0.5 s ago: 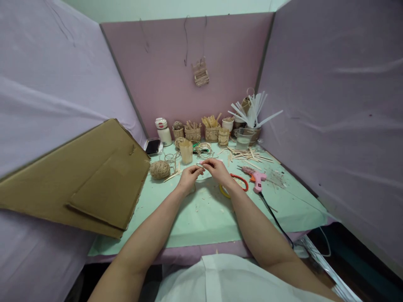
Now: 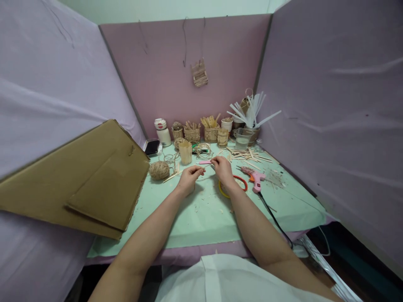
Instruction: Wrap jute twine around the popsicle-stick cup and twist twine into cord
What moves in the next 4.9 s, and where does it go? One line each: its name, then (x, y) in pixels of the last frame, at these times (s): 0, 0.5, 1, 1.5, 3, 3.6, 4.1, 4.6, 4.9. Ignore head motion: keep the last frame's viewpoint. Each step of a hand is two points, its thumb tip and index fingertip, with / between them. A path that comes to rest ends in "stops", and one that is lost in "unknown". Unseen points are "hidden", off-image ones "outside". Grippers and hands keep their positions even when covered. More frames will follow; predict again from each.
twisted jute twine cord: (206, 170) (198, 168) (200, 167) (200, 168) (200, 169) (199, 168) (199, 172) (201, 169) (208, 171)
left hand: (205, 169)/(205, 172) (198, 167)/(200, 167) (200, 167)/(203, 167) (199, 166)/(201, 168) (200, 167)/(200, 168) (200, 167)/(200, 167) (200, 166)/(198, 167) (203, 169)/(203, 172) (208, 173)/(208, 177)
right hand: (213, 160)/(210, 162) (201, 168)/(197, 162) (202, 164)/(202, 166) (201, 163)/(200, 166) (202, 166)/(205, 161) (201, 165)/(200, 166) (200, 166)/(200, 167) (203, 164)/(203, 166) (214, 158)/(214, 161)

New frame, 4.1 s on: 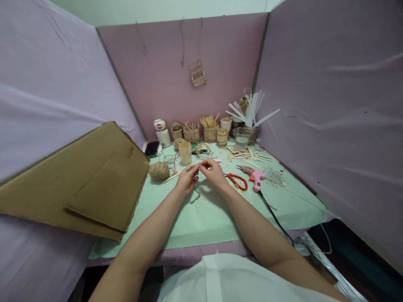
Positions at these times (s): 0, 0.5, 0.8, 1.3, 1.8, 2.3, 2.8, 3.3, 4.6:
twisted jute twine cord: (198, 172) (201, 169) (208, 171) (205, 167) (206, 171) (210, 171) (198, 167) stops
left hand: (199, 166)/(198, 167) (203, 169)/(202, 172) (208, 173)/(207, 176) (203, 168)/(203, 170) (205, 172)/(206, 173) (207, 172)/(208, 175) (197, 165)/(198, 167) (199, 168)/(201, 168) (201, 168)/(201, 169)
right hand: (200, 166)/(199, 167) (202, 164)/(202, 166) (213, 157)/(214, 161) (213, 155)/(210, 160) (207, 160)/(208, 164) (212, 157)/(212, 162) (202, 162)/(206, 169) (201, 165)/(199, 167) (201, 164)/(201, 167)

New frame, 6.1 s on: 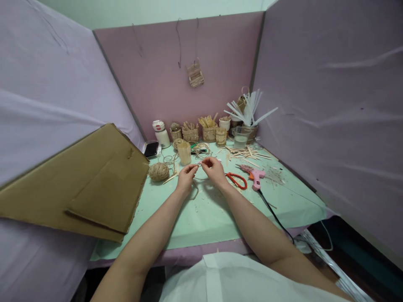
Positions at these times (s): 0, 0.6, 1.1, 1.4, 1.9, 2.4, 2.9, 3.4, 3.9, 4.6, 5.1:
twisted jute twine cord: (198, 167) (199, 168) (197, 174) (199, 170) (208, 170) (205, 168) (202, 170) (207, 171) (199, 169) (202, 171) (198, 170)
left hand: (198, 167)/(198, 166) (199, 167)/(199, 167) (199, 167)/(198, 169) (201, 168)/(201, 169) (208, 172)/(208, 176) (205, 170)/(205, 173) (203, 171)/(205, 173) (205, 172)/(206, 175) (200, 167)/(201, 169) (203, 169)/(204, 172) (199, 169)/(201, 171)
right hand: (203, 164)/(202, 163) (200, 165)/(200, 166) (199, 166)/(199, 167) (200, 165)/(200, 166) (213, 158)/(212, 161) unknown

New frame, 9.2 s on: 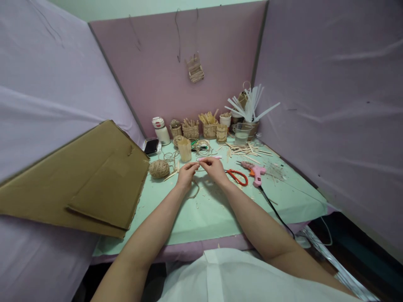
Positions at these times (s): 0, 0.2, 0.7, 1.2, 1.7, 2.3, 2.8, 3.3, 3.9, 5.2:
twisted jute twine cord: (199, 165) (199, 166) (197, 172) (198, 170) (204, 167) (205, 164) (199, 166) (196, 164) (191, 162) (183, 144)
left hand: (200, 164)/(199, 164) (199, 164)/(199, 165) (198, 163)/(198, 166) (200, 164)/(199, 165) (205, 167)/(204, 171) (204, 166)/(206, 169) (198, 167)/(202, 166) (191, 168)/(193, 170) (171, 165)/(173, 165) (170, 145)/(173, 145)
right hand: (201, 162)/(198, 163) (201, 163)/(199, 164) (201, 163)/(198, 164) (200, 163)/(199, 165) (205, 159)/(205, 162) (211, 155)/(211, 156) (201, 165)/(198, 164) (207, 160)/(206, 161) (211, 158)/(209, 160) (196, 143)/(195, 143)

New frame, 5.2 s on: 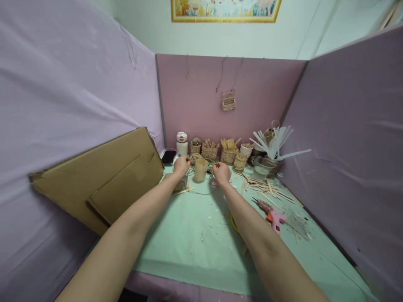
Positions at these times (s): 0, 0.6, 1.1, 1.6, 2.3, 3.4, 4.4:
twisted jute twine cord: (201, 163) (200, 169) (201, 171) (202, 171) (202, 170) (216, 187) (215, 190)
left hand: (189, 161)/(191, 161) (192, 169)/(193, 167) (196, 171)/(197, 169) (199, 172)/(200, 171) (196, 169)/(197, 167) (219, 191)/(216, 191) (217, 190)/(215, 190)
right hand: (215, 165)/(213, 165) (208, 172)/(208, 171) (207, 172)/(206, 172) (206, 172)/(205, 173) (210, 170)/(208, 171) (220, 187)/(219, 188) (222, 183)/(220, 187)

